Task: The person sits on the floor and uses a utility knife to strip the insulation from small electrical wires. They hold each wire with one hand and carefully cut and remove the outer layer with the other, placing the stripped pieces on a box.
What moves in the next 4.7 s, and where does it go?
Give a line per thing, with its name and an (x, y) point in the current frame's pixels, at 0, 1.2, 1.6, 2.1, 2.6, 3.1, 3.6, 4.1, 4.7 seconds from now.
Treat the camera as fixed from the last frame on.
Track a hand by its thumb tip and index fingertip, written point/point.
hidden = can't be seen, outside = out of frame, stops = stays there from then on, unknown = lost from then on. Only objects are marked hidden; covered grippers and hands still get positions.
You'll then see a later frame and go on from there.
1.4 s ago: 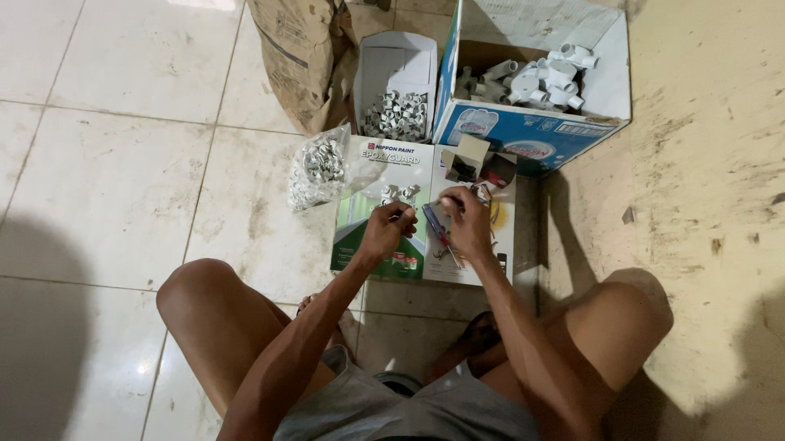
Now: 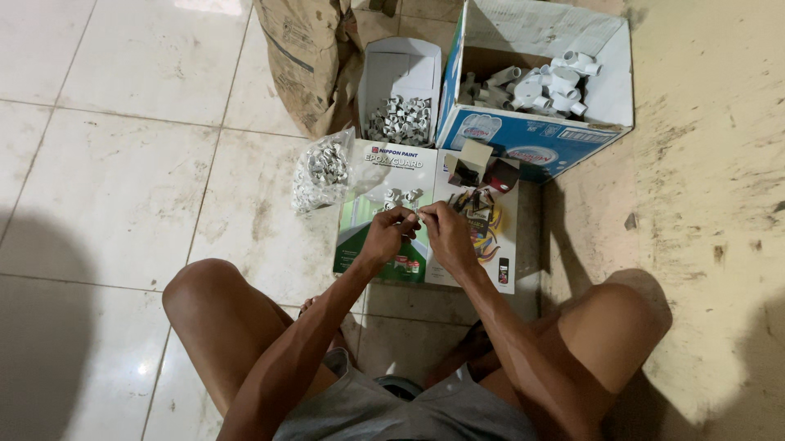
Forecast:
screwdriver-like tool with translucent blue handle and red collar: hidden hidden (440, 233) (446, 200) (426, 214) (434, 216) (432, 207) (425, 213) (421, 213)
small white plastic cable clip: (416, 218) (413, 222) (407, 217) (407, 210) stops
right hand: (422, 215)/(423, 212) (422, 222)/(415, 217) (443, 243)/(455, 252) (454, 226)/(451, 220) (442, 239)/(440, 239) (443, 240)/(439, 238) (448, 234)/(444, 233) (442, 240)/(441, 238) (441, 239)/(441, 238)

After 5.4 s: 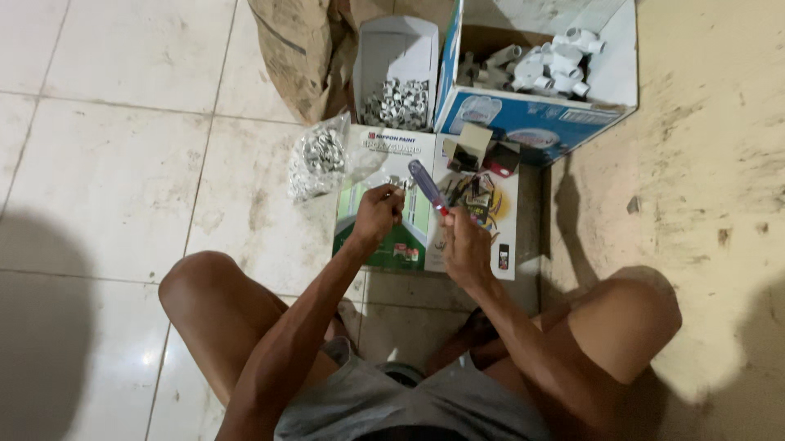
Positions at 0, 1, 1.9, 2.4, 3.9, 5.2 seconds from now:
screwdriver-like tool with translucent blue handle and red collar: (433, 195) (438, 189) (425, 205) (416, 224) stops
small white plastic cable clip: hidden hidden hidden hidden (375, 195) (414, 202)
left hand: (398, 193)/(403, 199) (396, 193)/(402, 202) (404, 186)/(408, 210) (396, 192)/(392, 210) (380, 215)/(380, 207) (416, 206)/(416, 197)
right hand: (447, 220)/(443, 224) (450, 216)/(449, 216) (431, 210)/(431, 202) (416, 221)/(421, 213) (475, 209)/(471, 202) (430, 197)/(432, 194)

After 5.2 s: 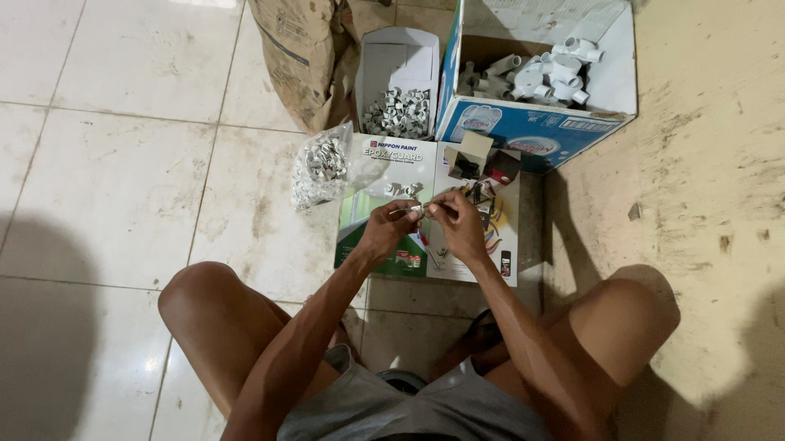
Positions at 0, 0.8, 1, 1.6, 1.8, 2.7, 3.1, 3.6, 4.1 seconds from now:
screwdriver-like tool with translucent blue handle and red collar: (422, 238) (422, 238) (422, 238) (422, 238) (422, 238) (413, 231) (420, 210) (416, 203) (405, 215)
small white plastic cable clip: (416, 209) (417, 213) (414, 216) (410, 220) (407, 222) (400, 214) stops
left hand: (417, 213)/(417, 204) (415, 214)/(419, 204) (415, 215)/(420, 201) (413, 220)/(411, 221) (408, 222)/(412, 228) (398, 214)/(403, 222) stops
right hand: (431, 204)/(433, 201) (427, 211)/(426, 207) (424, 211)/(424, 211) (414, 220)/(417, 216) (414, 223)/(412, 218) (430, 260)/(439, 230) (441, 241)/(439, 230) (437, 232)/(429, 224) (429, 239)/(424, 236)

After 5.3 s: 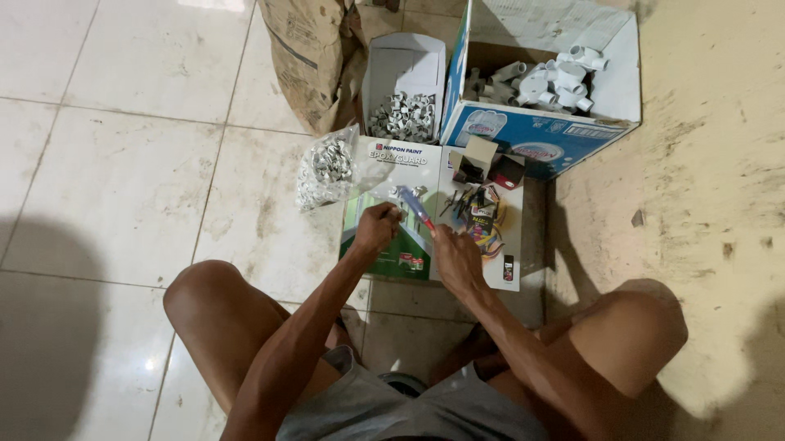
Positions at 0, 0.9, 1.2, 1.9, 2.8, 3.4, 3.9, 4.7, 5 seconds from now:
screwdriver-like tool with translucent blue handle and red collar: (420, 212) (416, 205) (413, 207) (421, 202) (433, 225) stops
left hand: (393, 209)/(401, 218) (391, 208)/(399, 217) (392, 208)/(400, 217) (393, 211)/(400, 219) (397, 196)/(403, 217) (413, 220)/(414, 233) (388, 225)/(391, 215) stops
right hand: (434, 237)/(436, 237) (430, 228)/(429, 244) (426, 238)/(429, 239) (436, 234)/(437, 238) (449, 249)/(458, 238) (416, 240)/(418, 223) (422, 246)/(428, 239) (478, 223)/(475, 216) (465, 222)/(457, 205)

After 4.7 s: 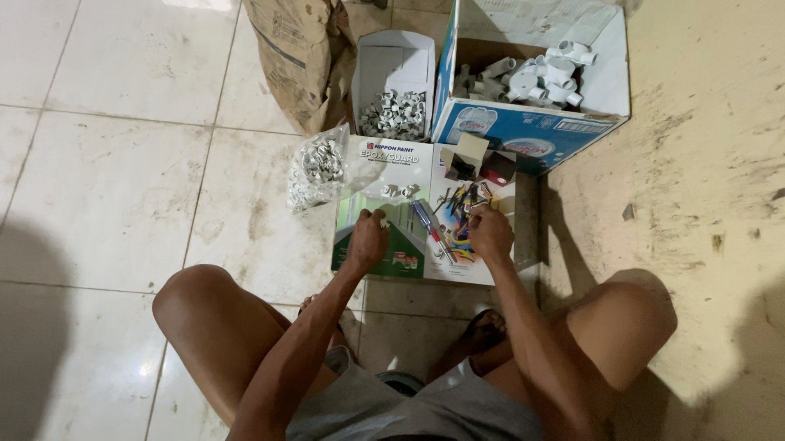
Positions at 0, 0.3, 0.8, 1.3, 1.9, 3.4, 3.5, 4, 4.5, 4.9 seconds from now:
screwdriver-like tool with translucent blue handle and red collar: (429, 227) (429, 227) (429, 227) (429, 227) (429, 227) (429, 227) (429, 227) (429, 227) (428, 223) (441, 184)
small white plastic cable clip: (384, 223) (386, 225) (383, 221) (383, 217) (382, 218) (415, 220) (415, 221) (416, 220) (401, 212) (398, 201)
left hand: (386, 229)/(384, 217) (384, 229)/(384, 216) (380, 223)/(381, 214) (385, 221)/(391, 210) (376, 232)/(387, 220) (418, 222)/(418, 229) (418, 224)/(418, 233) (415, 217)/(420, 230) (410, 211)/(415, 223) (399, 205)/(405, 215)
right hand: (473, 220)/(470, 213) (459, 219)/(451, 202) (455, 217)/(455, 215) (459, 216)/(458, 205) (452, 209)/(448, 198) (428, 218)/(423, 214) (428, 216)/(422, 212) (426, 218)/(419, 211) (438, 244)/(446, 233) (453, 212)/(451, 209)

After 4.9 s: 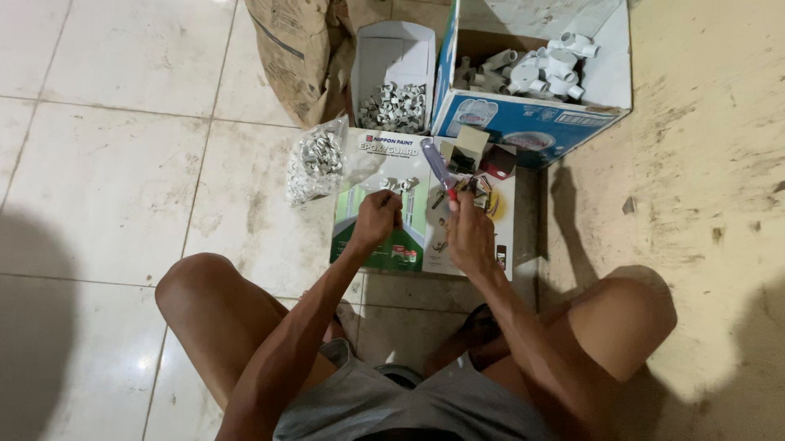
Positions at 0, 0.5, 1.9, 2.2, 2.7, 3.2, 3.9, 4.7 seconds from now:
screwdriver-like tool with translucent blue handle and red collar: (442, 173) (418, 197) (434, 180) (431, 184) (425, 185) (423, 192) (425, 186) (427, 213)
left hand: (398, 198)/(404, 208) (397, 195)/(404, 202) (394, 197)/(400, 206) (395, 196)/(402, 204) (393, 196)/(400, 203) (394, 196)/(400, 204) (393, 195)/(400, 206) (390, 176)/(400, 195)
right hand: (452, 205)/(450, 202) (432, 221)/(435, 222) (440, 214)/(437, 219) (439, 213)/(436, 218) (435, 217)/(435, 222) (435, 220)/(434, 225) (435, 220)/(434, 224) (450, 238)/(451, 230)

